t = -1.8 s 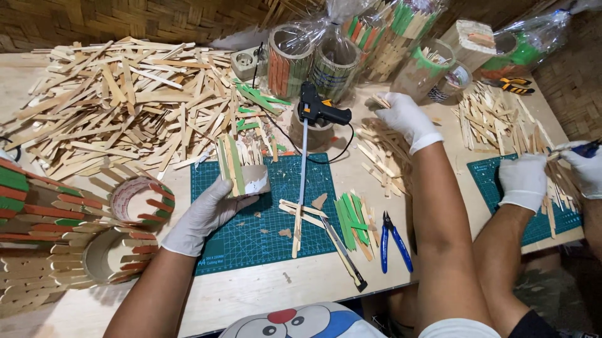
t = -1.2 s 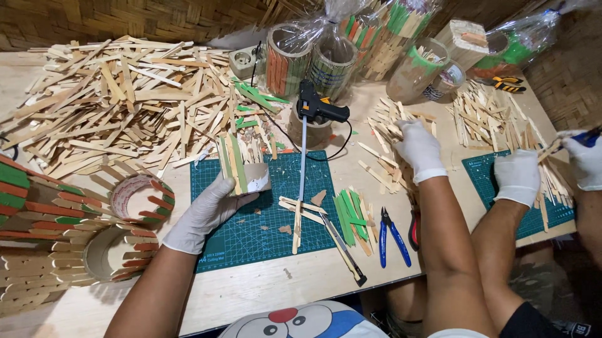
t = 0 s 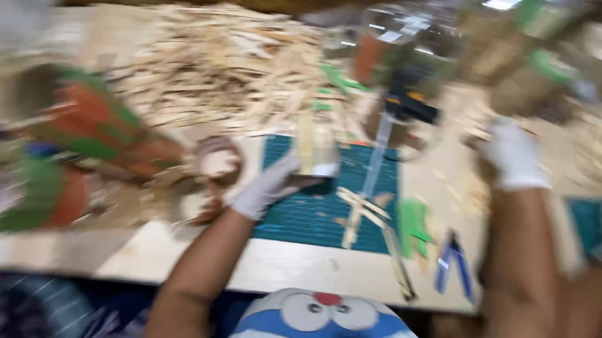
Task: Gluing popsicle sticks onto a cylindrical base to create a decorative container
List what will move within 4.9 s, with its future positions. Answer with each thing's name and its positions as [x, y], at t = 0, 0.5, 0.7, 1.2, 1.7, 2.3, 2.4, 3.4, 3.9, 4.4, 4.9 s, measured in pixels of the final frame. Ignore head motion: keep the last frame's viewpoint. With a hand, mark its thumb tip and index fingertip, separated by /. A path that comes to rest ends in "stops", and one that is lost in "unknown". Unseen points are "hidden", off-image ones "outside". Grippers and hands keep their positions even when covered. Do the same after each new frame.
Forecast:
bunch of plain cut popsicle sticks: [475, 150] [458, 154] [473, 160] [488, 156] [495, 150] [494, 149] [496, 147] [498, 149] [495, 152] [503, 157] [492, 157]
left hand: [300, 162]/[315, 142] [298, 166]/[312, 144] [298, 164]/[311, 141] [299, 162]/[313, 141] [299, 163]/[312, 141] [296, 160]/[304, 136] [296, 160]/[304, 136] [296, 160]/[305, 136] [300, 162]/[313, 142] stops
right hand: [475, 141]/[483, 135] [463, 126]/[455, 116] [478, 110]/[482, 100] [520, 148]/[518, 135] [493, 195]/[492, 188] [450, 193]/[454, 174] [455, 190]/[456, 174] [461, 197]/[475, 171] [488, 179]/[531, 151] [527, 172]/[539, 149] [511, 177]/[518, 155]

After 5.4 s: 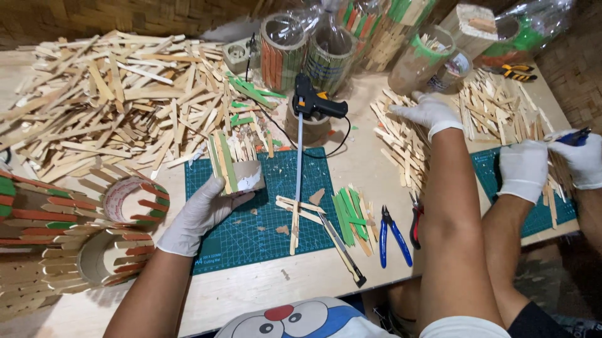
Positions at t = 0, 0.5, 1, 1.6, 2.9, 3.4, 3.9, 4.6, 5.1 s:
bunch of plain cut popsicle sticks: [404, 139] [404, 134] [417, 132] [418, 142] [405, 143] [409, 142] [408, 141] [405, 135] [407, 136]
right hand: [389, 107]/[414, 96] [390, 138]/[412, 100] [418, 122]/[413, 106] [410, 126]/[428, 104] [396, 127]/[412, 115] [411, 122]/[421, 111] [402, 125]/[404, 110] [395, 158]/[399, 147] [411, 124]/[422, 112]

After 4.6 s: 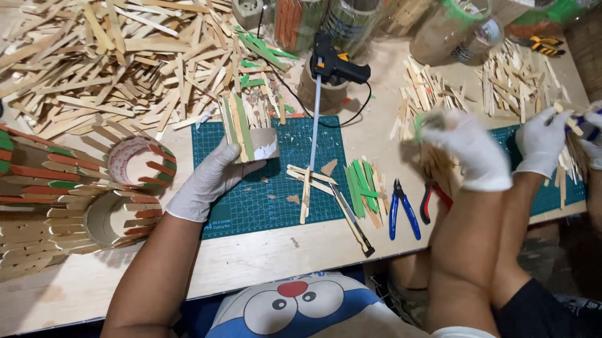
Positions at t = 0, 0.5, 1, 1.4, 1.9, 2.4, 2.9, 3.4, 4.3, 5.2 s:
right hand: [415, 135]/[419, 123] [430, 101]/[444, 89] [432, 97]/[438, 79] [427, 107]/[435, 89] [425, 105]/[438, 100] [454, 120]/[454, 108] [465, 139]/[465, 132] [445, 96]/[456, 89] [415, 101]/[420, 88] [412, 99]/[417, 90]

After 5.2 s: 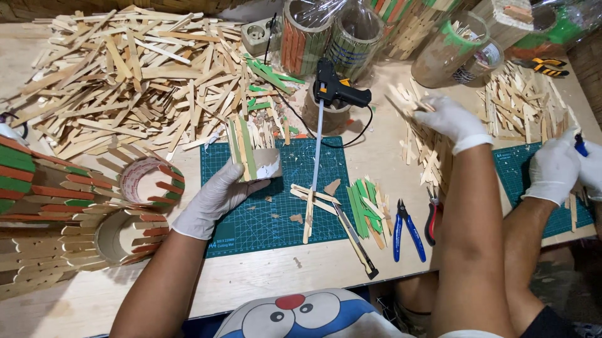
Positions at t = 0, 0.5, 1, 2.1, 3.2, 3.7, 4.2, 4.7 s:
cardboard cylinder partly covered with popsicle sticks: [254, 149] [257, 149] [258, 152] [257, 150] [254, 150] [251, 149] [260, 150] [269, 143]
bunch of plain cut popsicle sticks: [421, 130] [434, 133] [434, 133] [434, 135] [425, 128] stops
left hand: [241, 166]/[250, 141] [247, 167]/[260, 142] [247, 168]/[261, 146] [244, 165]/[252, 140] [242, 167]/[257, 146] [239, 166]/[254, 147] [247, 168]/[260, 144] [260, 158]/[259, 132]
right hand: [414, 117]/[420, 109] [470, 153]/[486, 146] [463, 183]/[482, 167] [427, 187]/[445, 163] [477, 116]/[481, 109] [463, 132]/[467, 127] [440, 107]/[446, 105] [426, 145]/[425, 142]

